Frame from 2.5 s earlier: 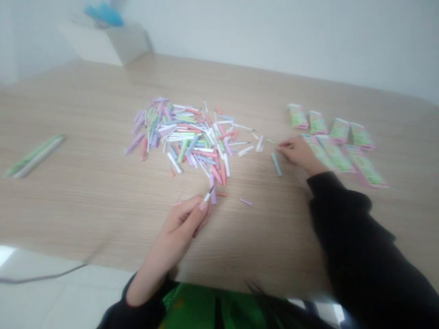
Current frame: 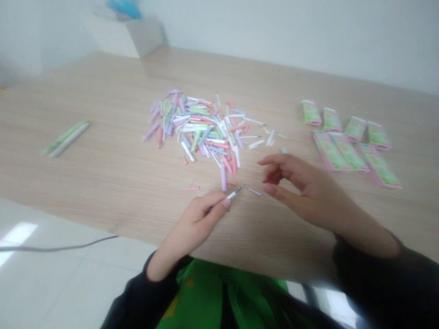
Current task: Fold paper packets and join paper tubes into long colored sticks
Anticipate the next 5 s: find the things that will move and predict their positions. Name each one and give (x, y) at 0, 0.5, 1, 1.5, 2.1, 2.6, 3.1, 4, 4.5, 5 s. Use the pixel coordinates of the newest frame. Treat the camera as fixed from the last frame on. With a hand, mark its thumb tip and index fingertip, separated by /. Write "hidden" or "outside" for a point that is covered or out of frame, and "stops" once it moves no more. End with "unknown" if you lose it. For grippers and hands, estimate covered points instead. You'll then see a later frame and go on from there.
purple pen half with white tube and refill: (231, 196) (194, 174) (202, 177) (219, 186) (219, 204) (239, 205) (258, 204) (258, 205) (262, 205) (265, 204)
purple tapered pen barrel: (239, 141) (239, 141) (237, 134) (259, 155) (251, 186) (270, 198) (288, 188) (285, 189) (285, 186) (290, 186)
small metal spring: (240, 188) (199, 166) (208, 170) (227, 180) hidden hidden hidden hidden hidden hidden
left hand: (230, 199)/(220, 219) (195, 179)/(185, 201) (202, 180)/(195, 201) (220, 189)/(213, 209) (231, 205)/(232, 215) (245, 212)/(249, 214) (262, 208)/(263, 219) (265, 199)/(264, 213) (269, 205)/(279, 208) (272, 203)/(267, 214)
right hand: (263, 185)/(255, 169) (254, 141)/(253, 146) (245, 137)/(246, 143) (255, 157)/(255, 159) (247, 190)/(245, 192) (258, 202)/(260, 201) (276, 191)/(273, 189) (275, 195)/(273, 190) (275, 192)/(275, 188) (276, 190)/(279, 187)

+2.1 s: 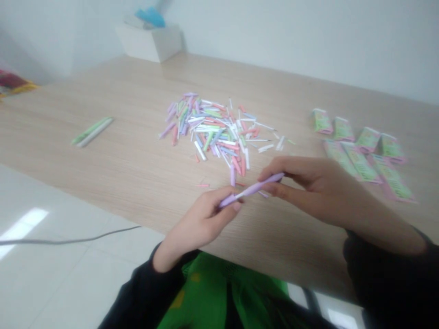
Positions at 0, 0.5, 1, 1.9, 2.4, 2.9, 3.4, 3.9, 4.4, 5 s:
purple pen half with white tube and refill: (230, 200) (248, 203) (267, 203) (267, 205) (271, 204) (274, 204) (264, 209) (256, 213) (258, 214) (270, 201)
purple tapered pen barrel: (264, 184) (282, 196) (301, 189) (299, 191) (299, 189) (304, 189) (299, 192) (295, 194) (294, 193) (305, 190)
left hand: (242, 202)/(241, 213) (254, 210)/(258, 212) (272, 208)/(271, 218) (275, 199)/(272, 213) (279, 205)/(287, 209) (281, 204)/(275, 215) (279, 193)/(275, 208) (276, 189)/(272, 218) (274, 198)/(275, 216) (277, 206)/(275, 213)
right hand: (259, 187)/(257, 190) (269, 199)/(271, 199) (287, 191)/(283, 189) (285, 195)/(283, 191) (285, 192)/(285, 189) (286, 191)/(289, 188) (283, 192)/(286, 191) (281, 194)/(282, 192) (280, 194)/(281, 192) (289, 189)/(289, 191)

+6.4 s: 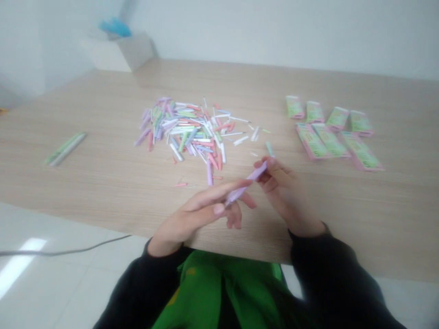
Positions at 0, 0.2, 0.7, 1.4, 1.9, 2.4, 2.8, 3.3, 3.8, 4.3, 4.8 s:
purple pen half with white tube and refill: (235, 196) (240, 202) (242, 210) (169, 158) (84, 146) (73, 148) (85, 140) (93, 140) (80, 157) stops
purple tapered pen barrel: (257, 174) (257, 175) (256, 178) (184, 138) (94, 137) (84, 139) (90, 136) (99, 136) (96, 141) stops
left hand: (232, 205)/(255, 178) (245, 221)/(260, 192) (245, 231)/(263, 200) (169, 164)/(164, 147) (82, 152)/(86, 154) (75, 147)/(73, 155) (83, 140)/(69, 138) (91, 138)/(87, 145) (135, 121)/(137, 126) (181, 141)/(182, 146) (180, 135)/(183, 143)
right hand: (266, 157)/(260, 162) (264, 158)/(257, 161) (262, 160)/(255, 164) (251, 171)/(248, 168) (241, 197)/(237, 200) (242, 200)/(237, 203) (242, 198)/(237, 202) (243, 199)/(237, 202) (234, 159)/(229, 163) (195, 133)/(201, 130) (195, 122)/(202, 132)

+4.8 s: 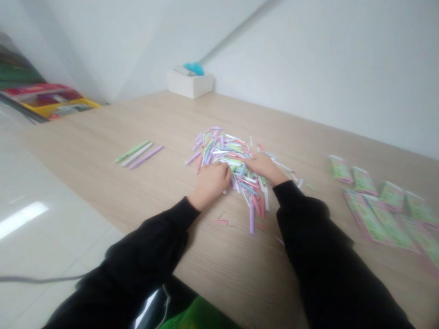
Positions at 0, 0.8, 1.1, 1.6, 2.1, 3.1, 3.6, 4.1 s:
light blue pen barrel: (243, 169) (312, 202) (322, 235) (319, 230) (313, 222) (305, 222) (313, 224) (315, 226)
left hand: (230, 169)/(228, 176) (287, 209)/(287, 212) (287, 223)/(292, 213) (279, 211)/(284, 214) (276, 197)/(286, 203) (278, 201)/(285, 207) (288, 208)/(294, 214) (286, 223)/(302, 224)
right hand: (244, 160)/(247, 170) (296, 191)/(290, 198) (305, 232)/(296, 221) (304, 231)/(299, 221) (299, 218)/(297, 211) (290, 224)/(288, 216) (295, 223)/(289, 221) (300, 216)/(291, 208)

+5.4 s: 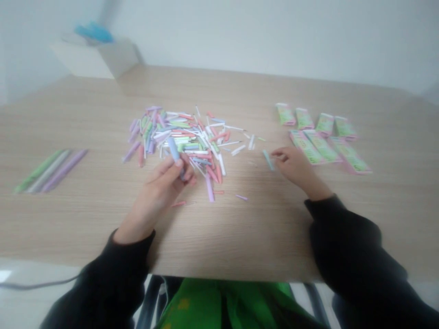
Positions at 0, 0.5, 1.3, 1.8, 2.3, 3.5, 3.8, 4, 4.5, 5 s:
light blue pen barrel: (175, 154) (189, 164) (215, 191) (195, 169) (191, 171) (147, 167) (133, 189) (135, 195) (141, 200) (138, 199)
small metal spring: hidden (253, 166) (230, 181) (243, 167) (238, 174) (245, 167) stops
left hand: (190, 162)/(191, 164) (197, 170)/(202, 176) (217, 193)/(232, 184) (203, 176)/(212, 178) (196, 170)/(206, 168) (151, 161)/(156, 166) (139, 182)/(145, 187) (144, 193)/(148, 196) (148, 200)/(155, 205) (144, 198)/(152, 207)
right hand: (275, 160)/(269, 157) (254, 165)/(253, 168) (234, 183)/(232, 186) (247, 170)/(243, 163) (243, 173)/(240, 163) (245, 172)/(243, 167) (249, 168)/(249, 160) (251, 159)/(249, 154) (181, 138)/(173, 145) (153, 132)/(146, 140)

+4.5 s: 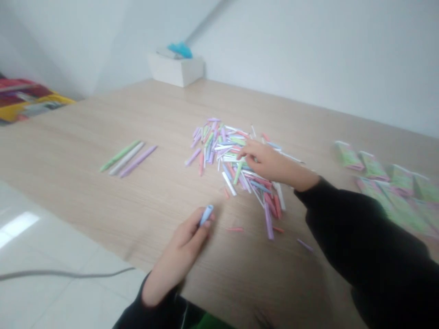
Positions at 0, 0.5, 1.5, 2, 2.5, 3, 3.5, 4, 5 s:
light blue pen barrel: (206, 216) (199, 212) (190, 168) (192, 171) (180, 171) stops
light blue pen barrel: (212, 154) (212, 154) (208, 150) (206, 149) (256, 157) (312, 197) (346, 233) (343, 263) (313, 243)
left hand: (213, 218)/(215, 224) (207, 214)/(209, 224) (184, 168)/(181, 167) (197, 175)/(185, 160) (215, 180)/(203, 160) (263, 196)/(261, 180) (333, 254)/(328, 238) (332, 251)/(321, 238) (331, 257)/(331, 239)
right hand: (249, 159)/(238, 164) (217, 145)/(208, 150) (209, 152)/(211, 151) (209, 151)/(210, 149) (253, 158)/(246, 160) (327, 204)/(311, 199) (362, 245)/(375, 230) (359, 279)/(404, 277) (322, 257)/(313, 244)

